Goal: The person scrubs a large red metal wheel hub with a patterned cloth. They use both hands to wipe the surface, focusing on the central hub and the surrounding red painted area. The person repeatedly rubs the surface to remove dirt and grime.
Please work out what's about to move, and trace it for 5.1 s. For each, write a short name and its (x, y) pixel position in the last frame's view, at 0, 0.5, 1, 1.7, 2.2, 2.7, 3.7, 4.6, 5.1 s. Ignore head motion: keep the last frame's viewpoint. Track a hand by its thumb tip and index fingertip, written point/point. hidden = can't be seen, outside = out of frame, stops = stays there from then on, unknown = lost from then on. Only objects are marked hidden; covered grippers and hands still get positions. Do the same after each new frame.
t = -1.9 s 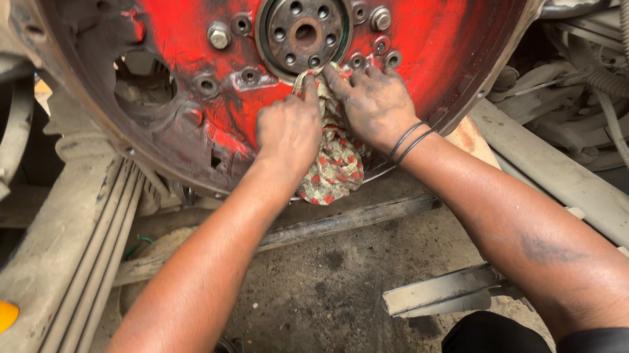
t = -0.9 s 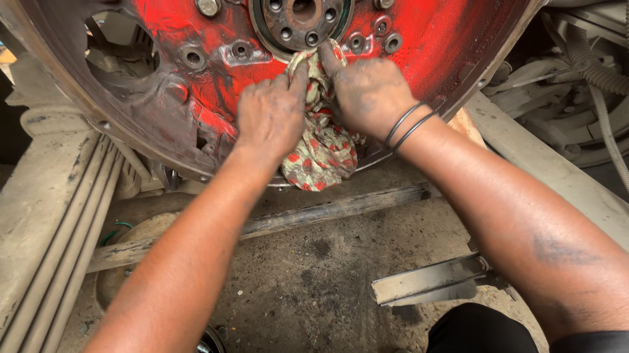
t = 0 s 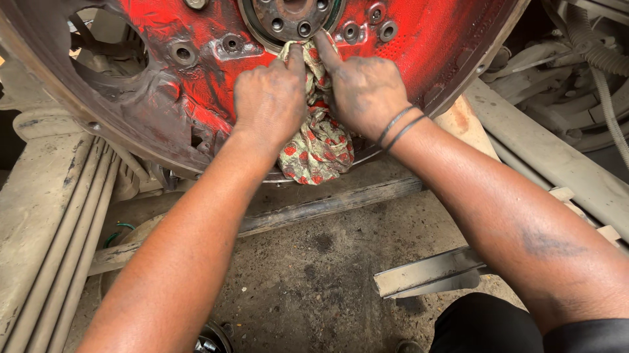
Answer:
red-spotted cloth rag: (317, 127) (300, 122) (270, 120) (257, 96) (291, 106) (336, 98) (331, 70) (325, 70) (322, 71)
left hand: (288, 91)/(290, 45) (269, 72)/(266, 62) (257, 45)/(249, 38) (212, 36)/(228, 16) (235, 74)/(233, 44) (310, 102)/(318, 79) (310, 92)/(310, 56) (281, 117)/(264, 93) (286, 121)/(272, 98)
right hand: (344, 90)/(324, 25) (322, 110)/(318, 31) (283, 117)/(287, 38) (257, 98)/(260, 39) (351, 91)/(346, 82) (347, 60)/(344, 53) (347, 61)/(349, 11) unknown

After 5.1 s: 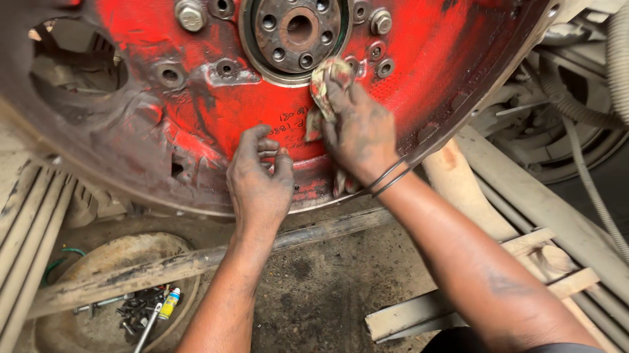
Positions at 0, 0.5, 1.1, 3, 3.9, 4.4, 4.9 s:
red-spotted cloth rag: (322, 103) (345, 22) (333, 94) hidden outside (403, 61) hidden
left hand: (281, 153)/(268, 129) (288, 157)/(276, 134) (294, 162)/(284, 145) (301, 171)/(268, 115) (302, 167)/(273, 113) (304, 175)/(275, 118) (308, 166)/(280, 117)
right hand: (332, 113)/(331, 72) (363, 28)/(338, 12) (318, 78)/(322, 65) unknown

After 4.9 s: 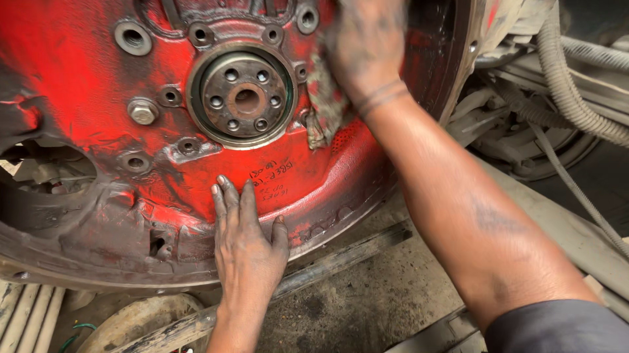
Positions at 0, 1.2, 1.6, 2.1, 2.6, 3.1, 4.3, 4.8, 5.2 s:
red-spotted cloth rag: hidden (348, 139) (356, 49) (342, 148) (326, 141) (338, 132) (356, 145) (349, 159) (338, 151)
left hand: (277, 223)/(241, 182) (273, 230)/(239, 187) (274, 225)/(242, 183) (273, 227)/(243, 188) (276, 225)/(246, 189) (280, 225)/(252, 183) (280, 227)/(253, 187) stops

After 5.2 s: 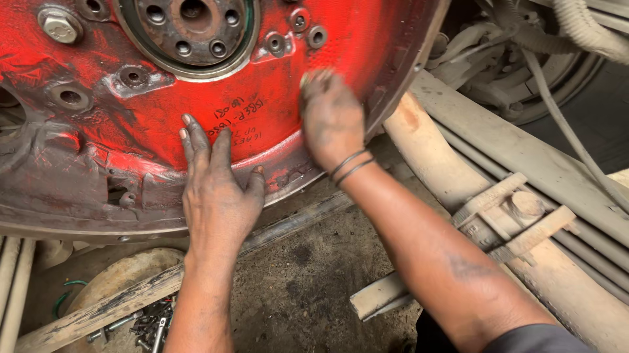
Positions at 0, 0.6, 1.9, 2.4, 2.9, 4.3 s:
red-spotted cloth rag: (316, 88) (309, 121) (315, 114) (311, 95) outside (294, 84)
left hand: (257, 173)/(222, 128) (253, 178)/(216, 125) (252, 177)/(215, 127) (249, 171)/(213, 124) (251, 173)/(213, 126) (247, 186)/(208, 136)
right hand: (316, 79)/(324, 71) (317, 90)/(326, 64) (322, 80)/(317, 69) (311, 101)/(318, 71) outside (271, 49)/outside

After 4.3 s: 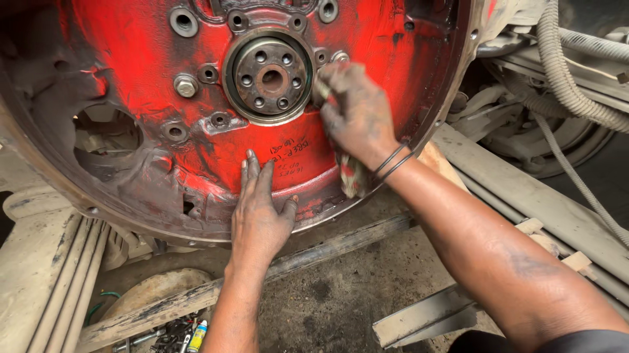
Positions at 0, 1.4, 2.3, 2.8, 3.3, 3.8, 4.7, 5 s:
red-spotted cloth rag: (342, 127) (158, 101) (167, 144) (167, 150) (203, 196) (184, 135) (211, 132) (250, 159)
left hand: (293, 203)/(268, 161) (291, 200)/(266, 161) (293, 195)/(270, 163) (277, 188)/(263, 180) (263, 190)/(272, 183) (199, 173)/(160, 163) (209, 163)/(202, 143) (243, 166)/(241, 156)
right hand: (328, 103)/(324, 68) (178, 4)/(178, 5) (169, 160)/(153, 141) (161, 125)/(145, 106) (211, 189)/(214, 181) (209, 167)/(201, 140) (218, 158)/(216, 136) (252, 179)/(242, 155)

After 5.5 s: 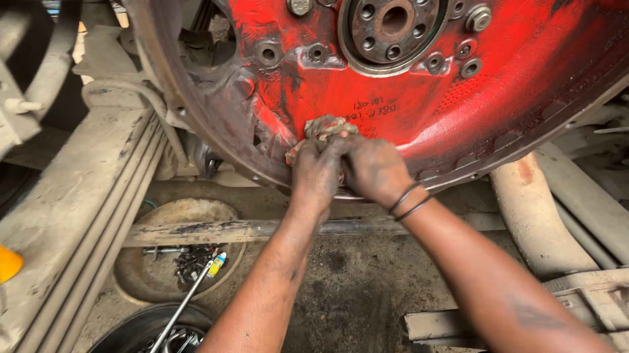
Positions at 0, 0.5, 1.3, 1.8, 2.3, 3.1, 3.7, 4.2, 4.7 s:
red-spotted cloth rag: (324, 132) (285, 93) (282, 105) (297, 95) (311, 115) (317, 120) (310, 113) (335, 66) (347, 50)
left hand: (342, 132)/(340, 155) (319, 111)/(272, 86) (333, 119)/(281, 87) (339, 120)/(283, 80) (351, 130)/(294, 90) (313, 135)/(293, 100) (308, 135)/(284, 92) (337, 89)/(336, 52) (324, 57)/outside
right hand: (343, 162)/(340, 150) (281, 130)/(280, 115) (287, 151)/(293, 133) (283, 137)/(283, 113) (326, 196)/(325, 170) (340, 201)/(349, 162) (345, 198)/(352, 168) (346, 202)/(353, 170) (346, 203)/(353, 172)

